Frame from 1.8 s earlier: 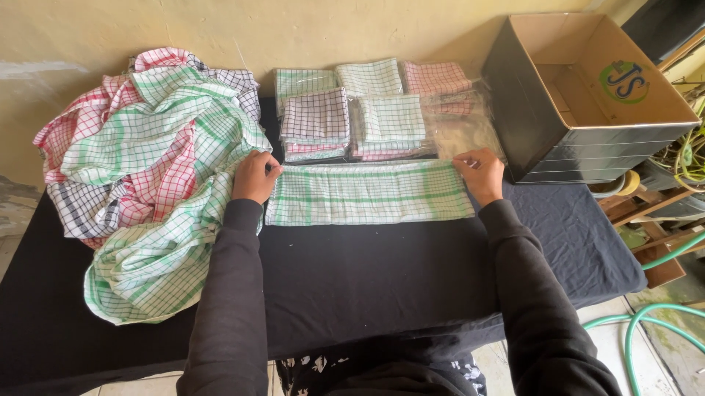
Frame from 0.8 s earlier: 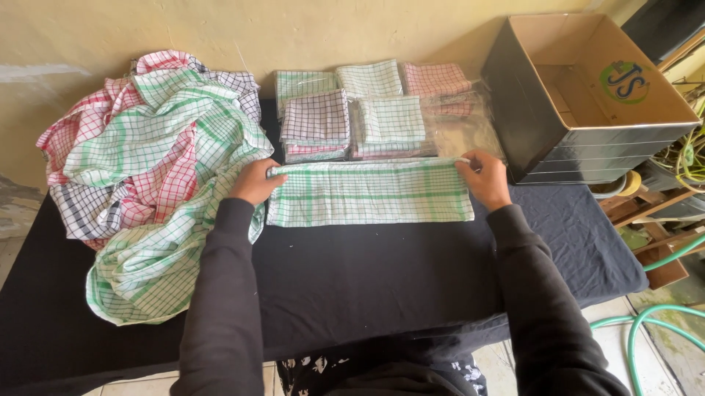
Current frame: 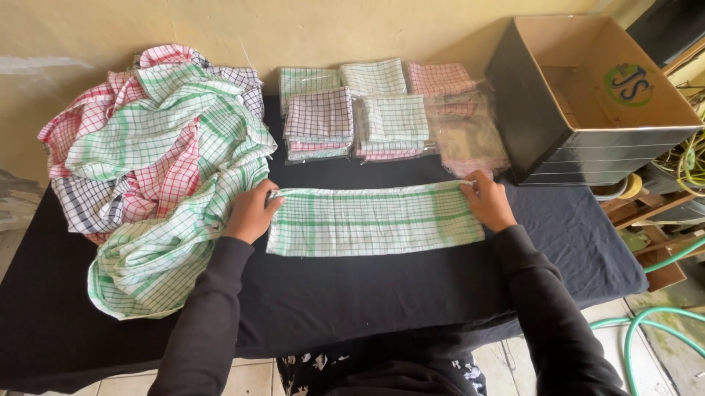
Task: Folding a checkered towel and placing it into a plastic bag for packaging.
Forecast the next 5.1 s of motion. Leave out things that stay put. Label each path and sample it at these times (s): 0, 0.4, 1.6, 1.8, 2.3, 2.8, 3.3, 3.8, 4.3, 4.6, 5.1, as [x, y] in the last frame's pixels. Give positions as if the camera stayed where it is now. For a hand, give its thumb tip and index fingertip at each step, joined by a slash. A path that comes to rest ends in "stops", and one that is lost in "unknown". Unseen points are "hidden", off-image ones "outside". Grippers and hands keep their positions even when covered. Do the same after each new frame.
left hand: [281, 199]/[277, 192] [281, 198]/[272, 180] [350, 225]/[348, 200] [324, 223]/[315, 198] [302, 205]/[293, 186] [288, 193]/[284, 189] [291, 188]/[292, 180] [328, 212]/[328, 186] [315, 199]/[304, 178] [301, 190]/[284, 183] [287, 184]/[283, 182]
right hand: [463, 187]/[467, 180] [463, 181]/[466, 174] [393, 222]/[390, 194] [421, 214]/[423, 186] [449, 199]/[448, 179] [459, 181]/[466, 182] [462, 179]/[466, 169] [390, 213]/[386, 185] [448, 201]/[451, 178] [368, 215]/[360, 189] [316, 267]/[297, 251]

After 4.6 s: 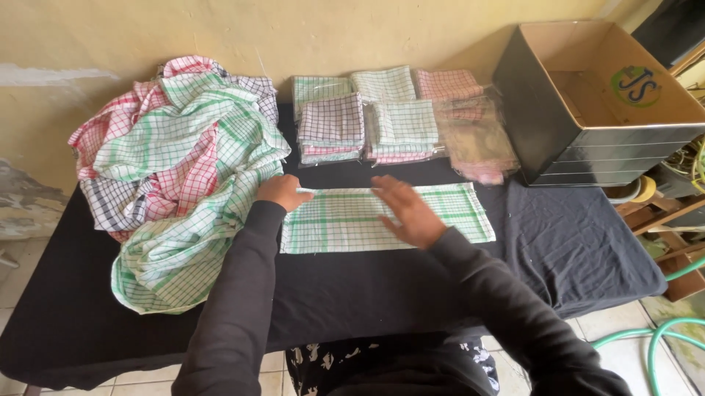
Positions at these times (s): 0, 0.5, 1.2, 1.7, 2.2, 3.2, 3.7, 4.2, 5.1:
green and white checkered towel: [383, 219] [386, 217] [412, 217] [418, 215] [422, 212] [389, 214] [392, 210] stops
left hand: [313, 193]/[297, 187] [301, 187]/[296, 186] [383, 172]/[381, 165] [401, 187]/[395, 168] [396, 186]/[394, 179] [366, 177]/[365, 181] [359, 191]/[359, 180] [398, 250]/[390, 226] [348, 230]/[358, 234]
right hand: [379, 216]/[371, 190] [330, 263]/[311, 248] [383, 208]/[384, 198] [410, 193]/[411, 195] [453, 186]/[454, 198] [407, 201]/[416, 200] [424, 183]/[431, 190] [429, 187]/[434, 185] [432, 196]/[436, 194]

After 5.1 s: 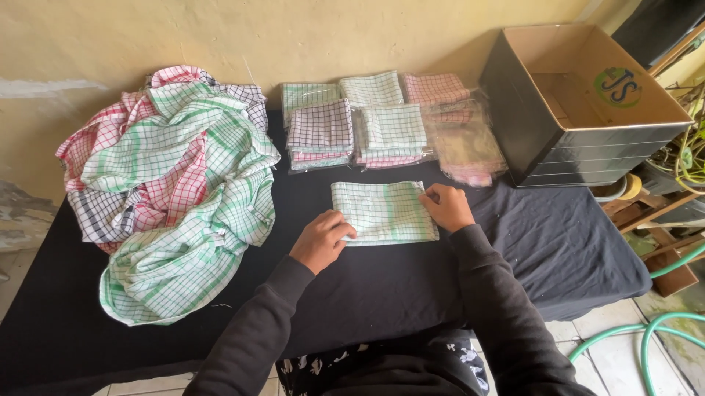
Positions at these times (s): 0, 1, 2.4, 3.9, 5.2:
green and white checkered towel: [384, 212] [381, 215] [381, 215] [408, 206] [408, 212]
left hand: [338, 235]/[349, 238] [354, 239]/[349, 212] [337, 197]/[325, 179] [414, 217]/[412, 189] [421, 265]/[422, 238]
right hand: [422, 199]/[427, 197] [397, 212]/[396, 188] [454, 185]/[455, 173] [405, 210]/[416, 184] [398, 208]/[386, 190]

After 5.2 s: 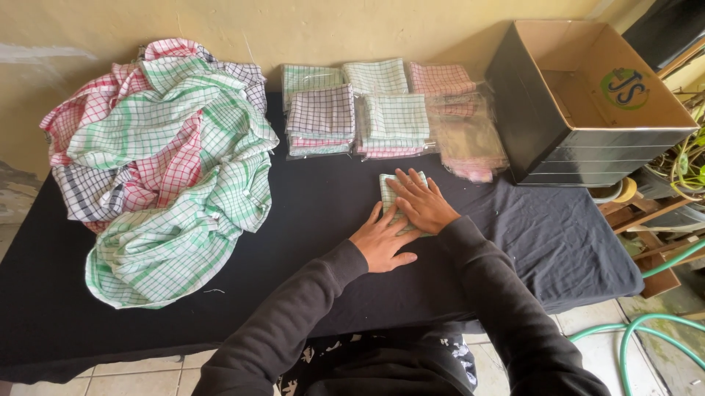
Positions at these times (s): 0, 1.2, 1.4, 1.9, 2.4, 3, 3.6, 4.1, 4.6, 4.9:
clear plastic bag: hidden [469, 137] [469, 140] [438, 146] [387, 179] [384, 184] [385, 185] [382, 186] stops
left hand: [419, 258]/[422, 231] [385, 203]/[382, 191] [382, 199]/[379, 189] [356, 168]/[358, 171] [359, 174]/[358, 161] [358, 169]/[354, 164] [358, 168]/[356, 169] [359, 176]/[356, 172] [351, 168]/[356, 171] [351, 169]/[355, 174]
right hand: [398, 199]/[387, 181] [469, 165]/[484, 146] [483, 162]/[503, 140] [474, 160]/[464, 149] [426, 172]/[423, 171] [427, 173]/[426, 173] [415, 187]/[440, 173] [410, 191]/[403, 181] [410, 187]/[408, 188] [401, 203]/[394, 166]

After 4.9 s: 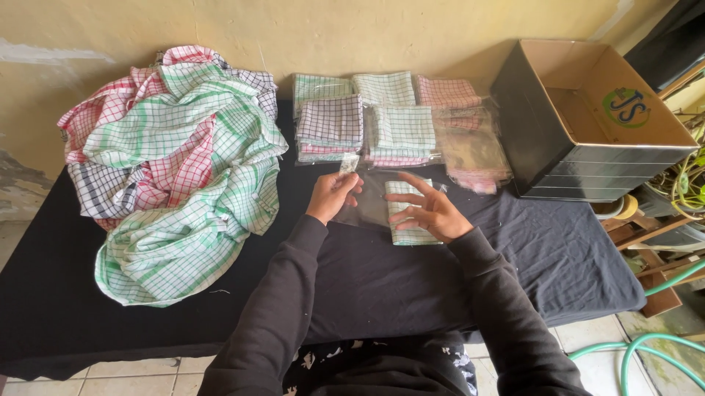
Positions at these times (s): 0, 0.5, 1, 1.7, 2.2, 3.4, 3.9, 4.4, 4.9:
green and white checkered towel: [413, 213] [413, 213] [413, 213] [413, 213] [413, 213] [415, 212] [415, 210] [408, 219] [397, 214]
clear plastic bag: [386, 199] [386, 201] [392, 191] [379, 197] [369, 199] [343, 186] [340, 181] [330, 175] [336, 176]
left hand: [357, 177]/[361, 182] [355, 175]/[356, 185] [353, 174]/[349, 169] [344, 167]/[338, 161] [372, 191]/[352, 153] [344, 167]/[314, 141] [337, 164]/[310, 139] [324, 160]/[301, 140] [357, 180]/[339, 146]
right hand: [406, 211]/[400, 174] [410, 217]/[392, 188] [417, 197]/[409, 168] [381, 225]/[378, 192] [371, 223]/[375, 183] [413, 197]/[431, 198] [412, 197]/[414, 194] [403, 193]/[398, 191] [409, 175]/[399, 180]

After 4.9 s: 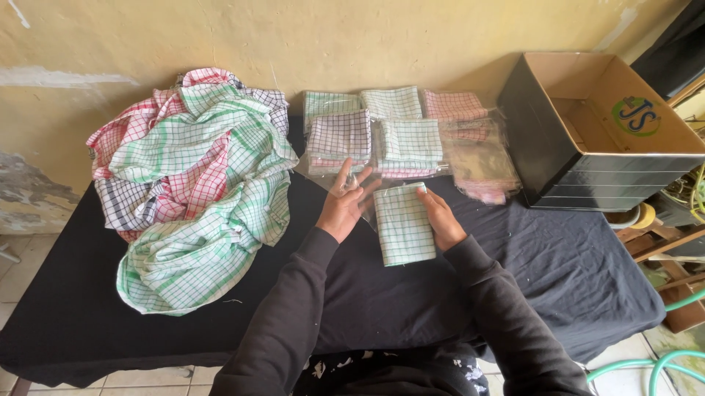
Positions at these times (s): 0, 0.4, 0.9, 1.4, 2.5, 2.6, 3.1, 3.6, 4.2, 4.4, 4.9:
green and white checkered towel: [404, 224] [397, 229] [397, 231] [397, 230] [398, 230] [398, 231] [392, 224] [394, 223] [391, 217] stops
clear plastic bag: [344, 187] [352, 182] [369, 178] [373, 176] [370, 177] [371, 177] [369, 174] [367, 174] [364, 169] [363, 168] [368, 164]
left hand: [364, 191]/[346, 158] [374, 194]/[368, 157] [381, 202]/[379, 165] [376, 198]/[379, 164] [381, 211]/[384, 176] [382, 213]/[385, 179] [375, 207]/[378, 174] [381, 199]/[386, 171] [371, 199]/[371, 164] [382, 199]/[380, 170] [380, 188]/[386, 182]
right hand: [415, 186]/[406, 191] [412, 188]/[410, 192] [407, 187]/[397, 201] [413, 191]/[405, 198] [412, 193]/[413, 194] [411, 190]/[409, 198] [397, 204]/[398, 212] [399, 194]/[397, 207] [405, 203]/[410, 190] [406, 200]/[414, 187] [402, 199]/[409, 191]

